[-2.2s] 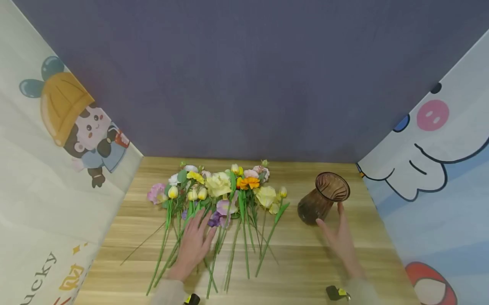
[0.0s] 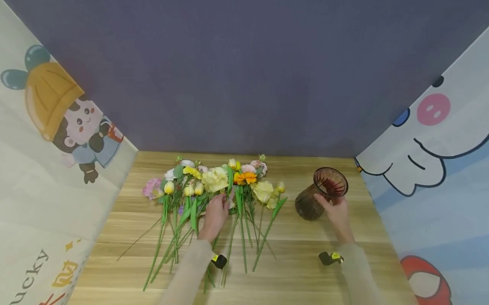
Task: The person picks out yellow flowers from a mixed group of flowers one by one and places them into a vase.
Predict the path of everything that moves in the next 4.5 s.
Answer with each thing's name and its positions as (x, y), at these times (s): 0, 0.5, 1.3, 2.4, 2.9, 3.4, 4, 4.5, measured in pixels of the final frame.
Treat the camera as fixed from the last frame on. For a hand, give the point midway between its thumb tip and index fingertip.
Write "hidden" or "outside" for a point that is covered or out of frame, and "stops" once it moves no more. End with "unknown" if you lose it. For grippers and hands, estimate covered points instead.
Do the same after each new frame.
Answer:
pale yellow tulip: (230, 181) (230, 181) (233, 175) (285, 124) (319, 126) (342, 137) (339, 134) (351, 149)
left hand: (230, 200) (228, 201) (230, 192) (290, 141) (323, 146) (332, 156) (334, 155) (337, 165)

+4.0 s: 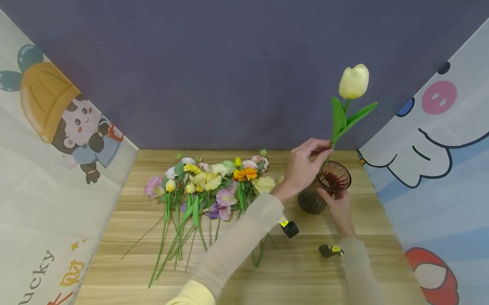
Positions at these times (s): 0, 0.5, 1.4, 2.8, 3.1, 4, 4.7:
pale yellow tulip: (341, 127) (354, 143) (352, 176) stops
yellow ruffled flower: (264, 186) (264, 186) (264, 186) (264, 188) (264, 188) (267, 166) (259, 134)
left hand: (336, 149) (340, 159) (293, 190) (268, 201) (268, 202) (271, 177) (277, 143)

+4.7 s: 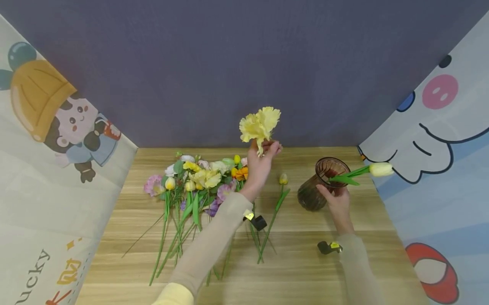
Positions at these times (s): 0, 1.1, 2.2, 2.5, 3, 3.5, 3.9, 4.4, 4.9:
yellow ruffled flower: (260, 132) (302, 129) (335, 167) stops
left hand: (277, 140) (308, 141) (296, 184) (287, 193) (282, 203) stops

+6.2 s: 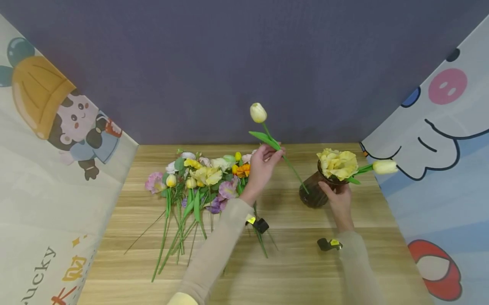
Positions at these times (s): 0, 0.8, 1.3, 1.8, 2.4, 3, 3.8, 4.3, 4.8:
pale yellow tulip: (275, 145) (267, 131) (271, 131) (294, 138) (319, 159) stops
left hand: (285, 148) (274, 129) (281, 130) (309, 142) (307, 177) (286, 193) (266, 195) (259, 194) (257, 194)

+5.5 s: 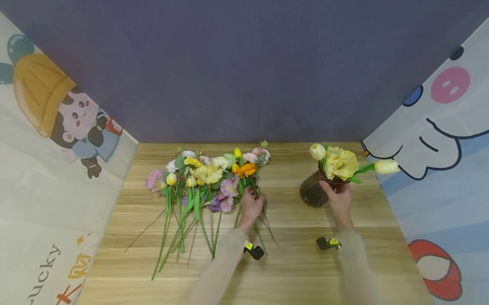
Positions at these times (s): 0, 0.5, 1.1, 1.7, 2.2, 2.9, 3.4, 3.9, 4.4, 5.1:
orange marigold: (248, 175) (249, 177) (248, 168) (247, 147) (250, 142) (276, 149) (287, 145) (303, 153) (309, 157) (309, 157)
left hand: (259, 191) (263, 193) (264, 173) (265, 153) (270, 147) (296, 152) (304, 152) (316, 164) (314, 172) (278, 185)

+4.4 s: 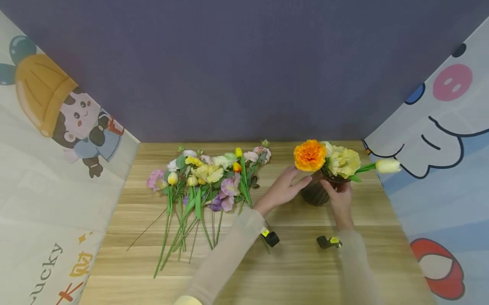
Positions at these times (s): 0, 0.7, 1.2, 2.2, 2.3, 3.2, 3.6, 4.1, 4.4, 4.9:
orange-yellow tulip: (245, 191) (245, 191) (245, 191) (245, 191) (245, 191) (247, 188) (248, 188) (250, 182) (252, 179) (242, 169)
left hand: (315, 171) (279, 184) (267, 189) (252, 197) (251, 197) (249, 190) (249, 191) (252, 185) (255, 183) (254, 171)

